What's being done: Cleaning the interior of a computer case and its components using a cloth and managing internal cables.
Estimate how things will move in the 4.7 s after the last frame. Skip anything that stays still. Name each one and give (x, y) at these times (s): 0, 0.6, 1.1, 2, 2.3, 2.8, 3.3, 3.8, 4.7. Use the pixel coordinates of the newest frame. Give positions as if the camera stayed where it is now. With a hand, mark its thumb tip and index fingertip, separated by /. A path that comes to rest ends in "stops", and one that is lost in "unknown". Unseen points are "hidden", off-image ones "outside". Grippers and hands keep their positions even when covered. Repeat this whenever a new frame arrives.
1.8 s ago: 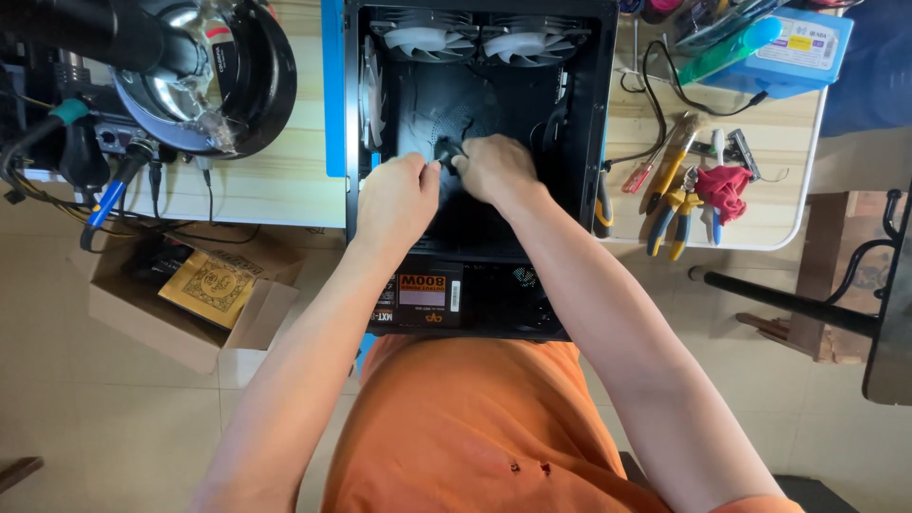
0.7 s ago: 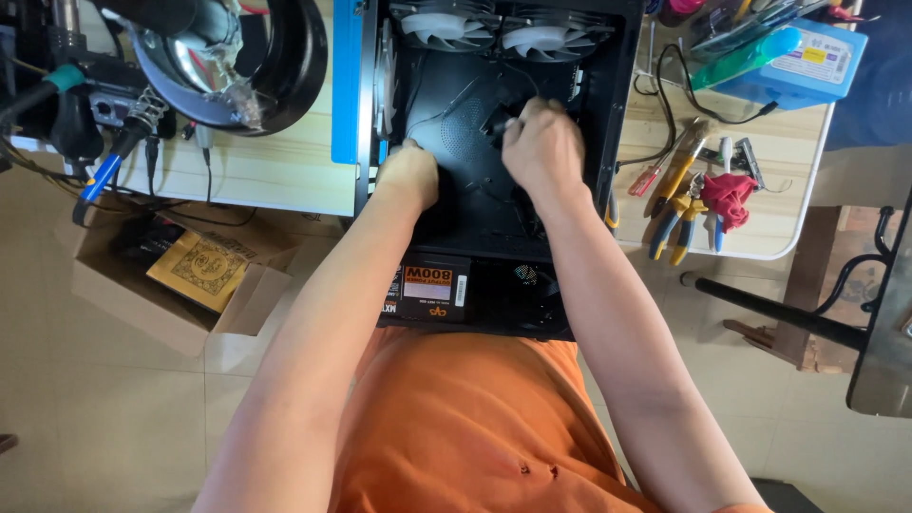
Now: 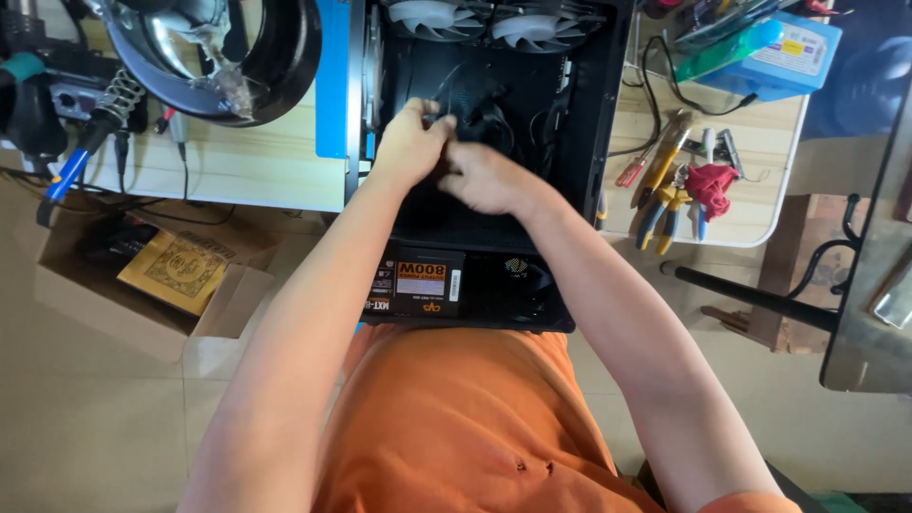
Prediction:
thick black power cable bundle with wide connector: (482, 121) (498, 125) (498, 125) (463, 140) (457, 143) (453, 119) (441, 102) (469, 143) (469, 143)
left hand: (447, 114)/(440, 109) (466, 160)/(461, 159) (477, 217)/(462, 224) (495, 175)/(482, 174) (480, 172)/(459, 166) (488, 152)/(470, 146) (466, 116)/(468, 116) (471, 226)/(464, 197) (451, 250)/(444, 231)
right hand: (442, 176)/(429, 164) (597, 234)/(609, 212) (554, 266)/(592, 231) (550, 268)/(590, 232) (549, 268)/(589, 231) (550, 264)/(590, 229) (557, 265)/(586, 227) (515, 303)/(508, 293) (480, 292)/(506, 284)

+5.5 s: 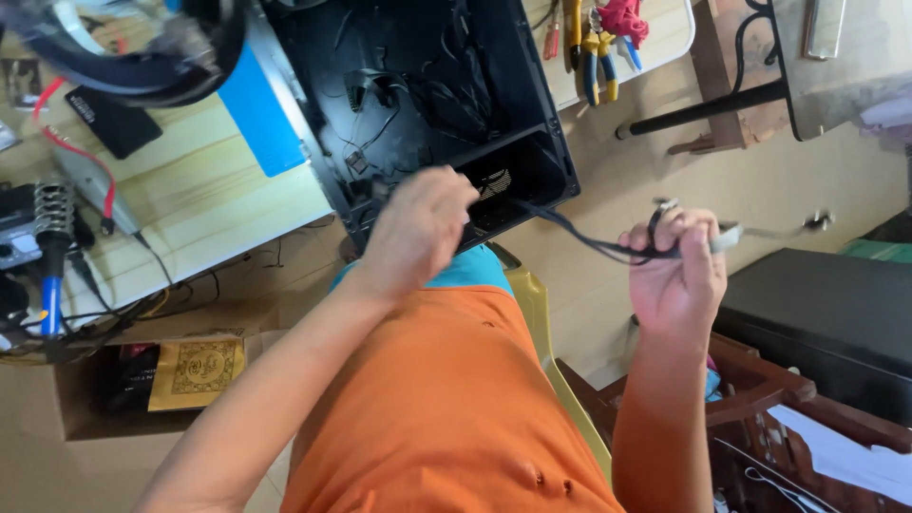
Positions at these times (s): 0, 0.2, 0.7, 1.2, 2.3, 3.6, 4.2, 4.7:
thick black power cable bundle with wide connector: (402, 88) (402, 88) (402, 88) (402, 88) (402, 88) (402, 88) (402, 88) (379, 105)
flat black power cable with small connectors: (627, 252) (627, 265) (623, 248) (564, 251) (578, 299) (533, 172) stops
bunch of thin black case wires: (465, 64) (465, 64) (465, 64) (465, 64) (465, 64) (463, 63) (490, 87) (469, 53)
left hand: (468, 213)/(476, 191) (557, 229)/(531, 179) (566, 225)/(539, 205) (554, 260)/(542, 256) (519, 303)/(506, 291) (462, 103)/(439, 84) (474, 130)/(481, 122) (440, 126)/(438, 133)
right hand: (701, 229)/(680, 229) (672, 247)/(673, 233) (652, 224)/(656, 188) (582, 226)/(580, 200) (623, 290)/(624, 252) (537, 192)/(564, 134) (538, 188)/(556, 136) (538, 187)/(554, 132)

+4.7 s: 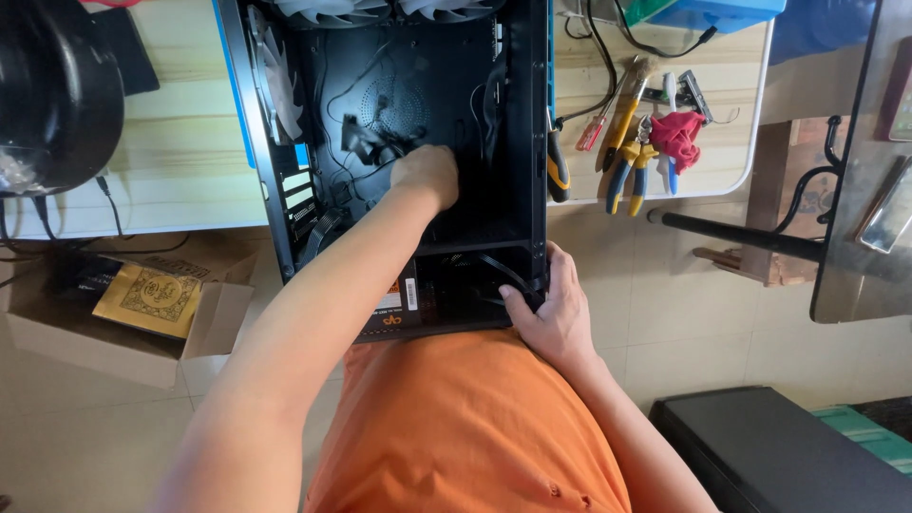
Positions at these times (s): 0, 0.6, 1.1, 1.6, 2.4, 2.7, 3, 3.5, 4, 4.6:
thick black power cable bundle with wide connector: (382, 145) (353, 182) (364, 157) (379, 123) stops
bunch of thin black case wires: (489, 121) (489, 121) (489, 121) (489, 121) (455, 164) (448, 171) (452, 174) (458, 164) (444, 178) (444, 142)
left hand: (448, 176)/(446, 179) (427, 193)/(427, 175) (417, 192)/(414, 182) (407, 173)/(431, 174) (415, 173)/(439, 168) (422, 194)/(445, 162) (438, 201)/(446, 177) (422, 184)/(425, 165) (412, 177)/(418, 174) (389, 142)/(389, 113)
right hand: (505, 291)/(544, 241) (505, 290)/(546, 240) (505, 288)/(547, 237) (513, 287)/(544, 243) (511, 290)/(543, 242) (519, 272)/(551, 228) (476, 203)/(479, 164) (497, 167)/(493, 144) (465, 180)/(477, 157) (496, 157)/(506, 151)

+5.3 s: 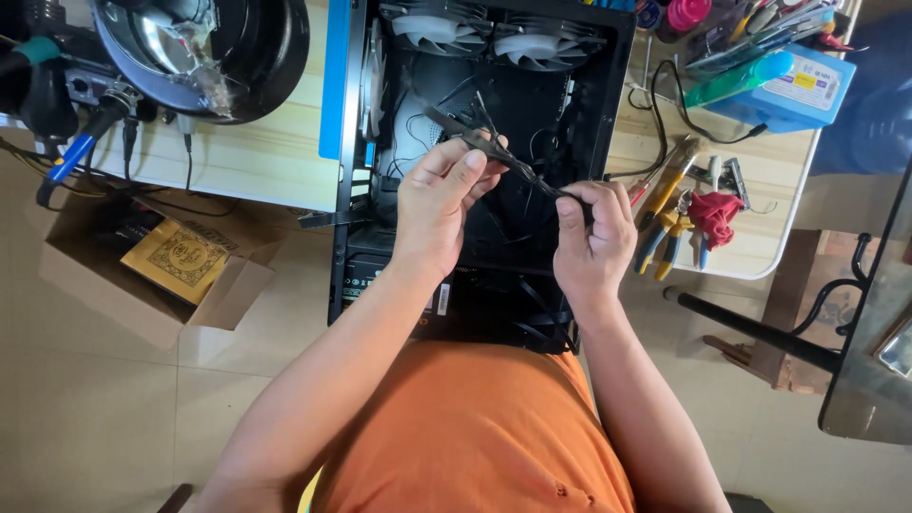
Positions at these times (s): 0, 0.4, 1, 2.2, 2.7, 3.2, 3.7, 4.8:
red cloth: (714, 215) (714, 215) (714, 215) (714, 215) (714, 215) (714, 215) (714, 215) (766, 210)
bunch of thin black case wires: (506, 158) (491, 160) (480, 174) (468, 201) (437, 185) (535, 168) (536, 163) hidden
left hand: (482, 153)/(483, 136) (472, 149)/(457, 142) (475, 162)/(448, 146) (481, 190)/(471, 178) (460, 203)/(454, 185) (507, 201)/(513, 162) (523, 186)/(518, 176) (482, 201)/(482, 169)
right hand: (563, 198)/(566, 193) (550, 201)/(550, 202) (537, 205)/(538, 203) (503, 223)/(492, 219) (530, 233)/(537, 202) (561, 271)/(603, 228) (576, 262)/(598, 233) (787, 225)/(782, 225)

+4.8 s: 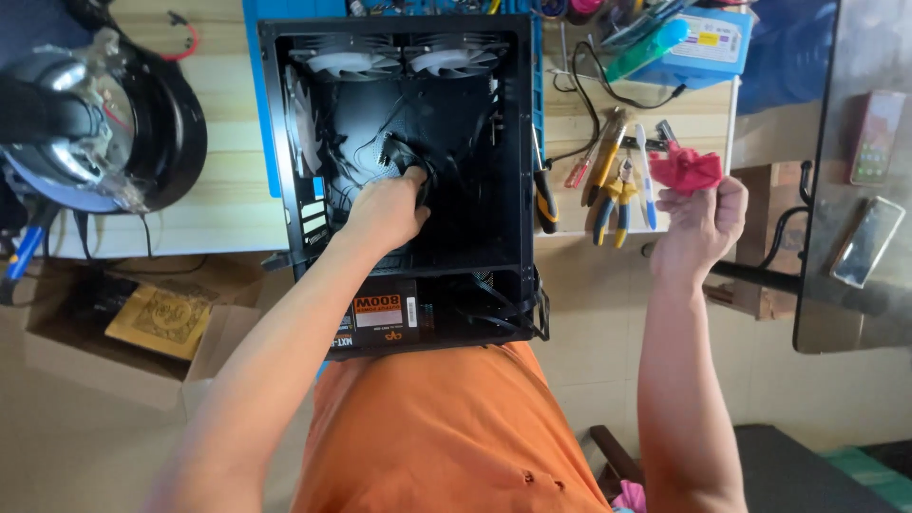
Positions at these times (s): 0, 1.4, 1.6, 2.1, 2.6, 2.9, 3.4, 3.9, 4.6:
red cloth: (685, 170) (477, 259) (473, 222) (477, 170) (461, 168) (451, 158) (446, 124) (470, 116) (464, 132)
bunch of thin black case wires: hidden (463, 152) (444, 154) (446, 156) (448, 157) (441, 149) (441, 147) (442, 141) (461, 150)
left hand: (428, 213)/(422, 182) (450, 198)/(449, 180) (450, 167)/(442, 165) (464, 178)/(459, 151) (454, 162)/(450, 162) (441, 151)/(446, 153) (435, 146)/(438, 147) (438, 144)/(445, 143) (440, 162)/(443, 164)
right hand: (706, 180)/(702, 181) (487, 260)/(479, 259) (483, 223)/(472, 223) (476, 193)/(473, 185) (468, 190)/(463, 183) (461, 144)/(451, 154) (470, 120)/(461, 121) (469, 116)/(476, 112) (487, 132)/(477, 132)

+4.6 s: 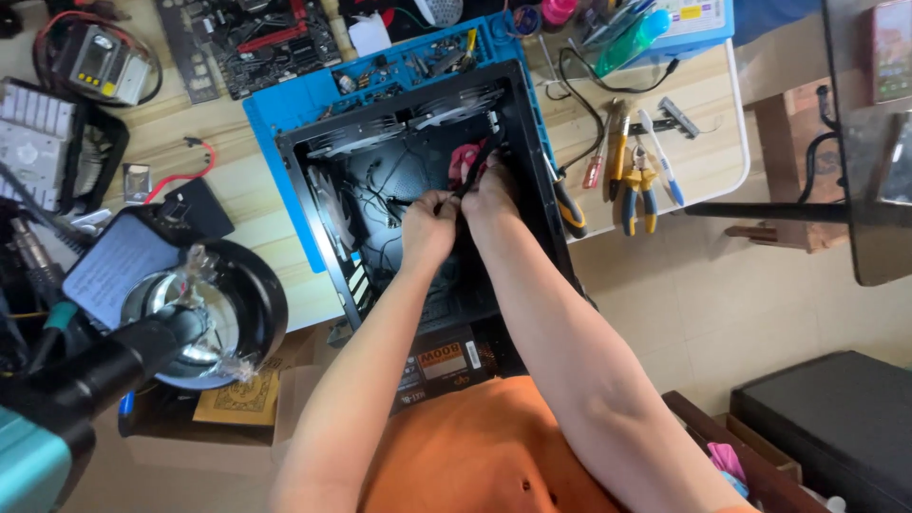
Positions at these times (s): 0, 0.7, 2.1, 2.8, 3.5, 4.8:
red cloth: (466, 164) (448, 202) (453, 200) (457, 203) (458, 207) (543, 248)
bunch of thin black case wires: (467, 180) (438, 219) (472, 247) (460, 245) (445, 250) (458, 282)
left hand: (453, 201)/(455, 201) (437, 226)/(442, 205) (453, 297)/(457, 290) (442, 297)/(448, 276) (431, 299)/(429, 299) (430, 307)/(449, 294)
right hand: (486, 153)/(476, 155) (451, 188)/(450, 184) (463, 186)/(465, 189) (473, 197)/(472, 199) (461, 201)/(451, 202) (572, 234)/(573, 221)

